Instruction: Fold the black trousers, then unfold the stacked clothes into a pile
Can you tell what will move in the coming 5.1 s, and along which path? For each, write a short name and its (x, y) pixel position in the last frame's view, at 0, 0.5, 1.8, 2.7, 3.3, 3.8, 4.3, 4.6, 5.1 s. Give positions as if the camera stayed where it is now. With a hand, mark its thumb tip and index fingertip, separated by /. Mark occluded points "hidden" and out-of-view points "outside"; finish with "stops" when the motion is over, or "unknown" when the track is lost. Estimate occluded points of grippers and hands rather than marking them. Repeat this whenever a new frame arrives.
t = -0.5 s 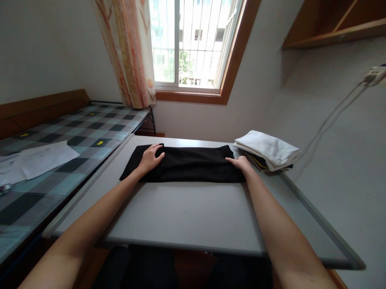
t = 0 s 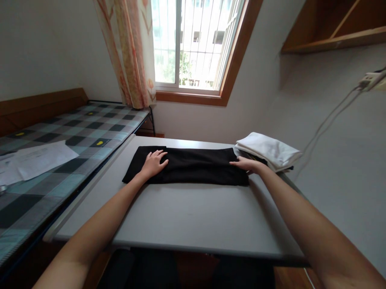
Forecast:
black trousers with pink lettering: (186, 166) (180, 164) (167, 164) (171, 162) (208, 164) (192, 165) (193, 165) (196, 162) (218, 164)
left hand: (168, 160)/(167, 153) (168, 160)/(168, 154) (166, 161)/(167, 161) (181, 170)/(184, 161) (179, 161)/(184, 160) (178, 164)/(178, 154) (184, 158)/(180, 154) (193, 156)/(194, 139) (201, 139)/(203, 132)
right hand: (229, 162)/(234, 160) (216, 137)/(219, 133) (173, 164)/(176, 154) (199, 159)/(201, 160) (222, 144)/(226, 140) (198, 162)/(200, 152) (197, 164)/(198, 154) (206, 153)/(208, 133) (227, 155)/(224, 149)

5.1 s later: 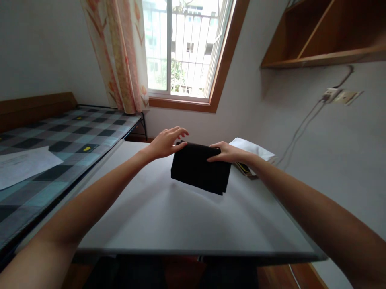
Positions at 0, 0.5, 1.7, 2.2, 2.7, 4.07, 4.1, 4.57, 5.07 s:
black trousers with pink lettering: (200, 168) (250, 140) (250, 146) (250, 146) (250, 146) (253, 147) (253, 146) (249, 137) (198, 167)
left hand: (184, 145)/(187, 138) (168, 168)/(170, 168) (168, 168)/(170, 168) (172, 175)/(170, 163) (172, 175)/(170, 163) (172, 175)/(170, 163) (172, 175)/(170, 163) (172, 174)/(170, 163) (167, 165)/(167, 160)
right hand: (208, 159)/(206, 154) (251, 147)/(249, 141) (217, 156)/(217, 153) (192, 169)/(196, 161) (193, 170)/(197, 162) (226, 147)/(233, 138) (229, 148)/(238, 137) (248, 139)/(253, 133) (199, 174)/(203, 164)

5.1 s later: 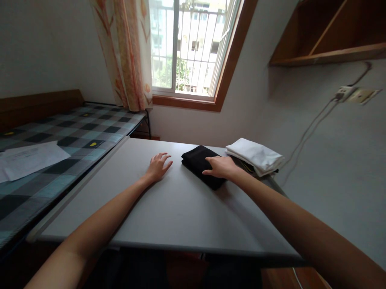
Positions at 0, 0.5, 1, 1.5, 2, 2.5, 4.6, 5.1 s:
black trousers with pink lettering: (203, 165) (190, 150) (205, 167) (195, 167) (169, 172) (176, 176) (177, 182) (113, 152)
left hand: (171, 162)/(171, 157) (163, 148)/(165, 144) (183, 171)/(187, 163) (165, 160)/(162, 161) (135, 142)/(132, 143) (164, 167)/(161, 174) (186, 148)/(178, 123) (124, 127)/(113, 106)
right hand: (204, 172)/(208, 162) (197, 135)/(195, 135) unknown

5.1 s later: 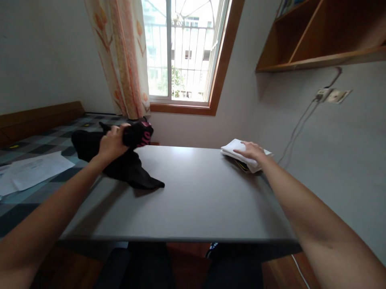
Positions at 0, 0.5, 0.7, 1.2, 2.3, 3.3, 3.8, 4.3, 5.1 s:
black trousers with pink lettering: (121, 157) (125, 164) (127, 163) (108, 165) stops
white garment: (242, 152) (244, 148) (238, 139) (188, 162) (187, 168) (180, 171) (181, 173) (182, 165) (180, 162)
left hand: (128, 135)/(118, 117) (147, 169)/(147, 155) (152, 162)/(149, 152) (183, 158)/(180, 149) (148, 156)/(150, 156) (167, 166)/(169, 167) (175, 181)/(169, 181) (181, 174)/(180, 159) (199, 103)/(200, 105)
right hand: (234, 149)/(239, 143) (243, 151)/(245, 151) (247, 136)/(250, 138) (196, 141)/(199, 151) (223, 153)/(224, 152) (196, 176)/(196, 172) (194, 174)/(193, 174) unknown

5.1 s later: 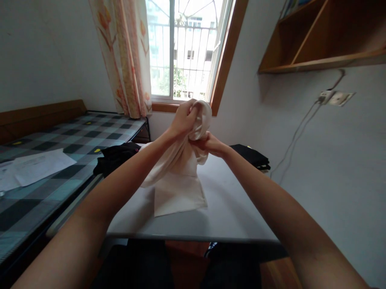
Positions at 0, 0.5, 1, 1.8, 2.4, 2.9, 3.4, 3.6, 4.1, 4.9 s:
white garment: (181, 161) (164, 139) (161, 150) (157, 164) stops
plain black garment: (250, 156) (250, 156) (242, 155) (218, 145) (185, 171) (185, 175) (177, 166) (181, 174) (185, 166) (131, 157)
left hand: (201, 103)/(202, 105) (167, 125)/(160, 115) unknown
right hand: (190, 141)/(189, 138) (206, 131)/(205, 133) (233, 156)/(242, 149) (221, 126)/(219, 131) (216, 154)/(212, 150) (202, 169)/(196, 169) (225, 157)/(227, 156) (197, 165)/(194, 160) (191, 140)/(191, 137) (226, 150)/(226, 147)

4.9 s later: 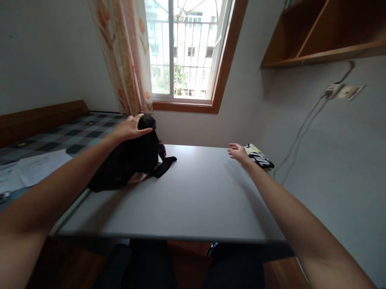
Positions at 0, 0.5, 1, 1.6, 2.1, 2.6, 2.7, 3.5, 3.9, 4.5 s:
plain black garment: (130, 157) (130, 161) (127, 161) (122, 163) stops
black, yellow and white printed garment: (258, 157) (250, 155) (239, 151) (199, 143) (190, 180) (198, 168) (204, 172) (202, 173) (204, 167) (201, 174)
left hand: (152, 130)/(143, 115) (148, 152)/(149, 146) unknown
right hand: (228, 149)/(228, 145) (244, 166)/(249, 158) (240, 152)/(243, 154) (220, 133)/(213, 134) (200, 171)/(198, 166) (245, 143)/(242, 142) (249, 152)/(248, 150) (209, 152)/(206, 150) (214, 153)/(219, 141) (209, 164)/(208, 164)

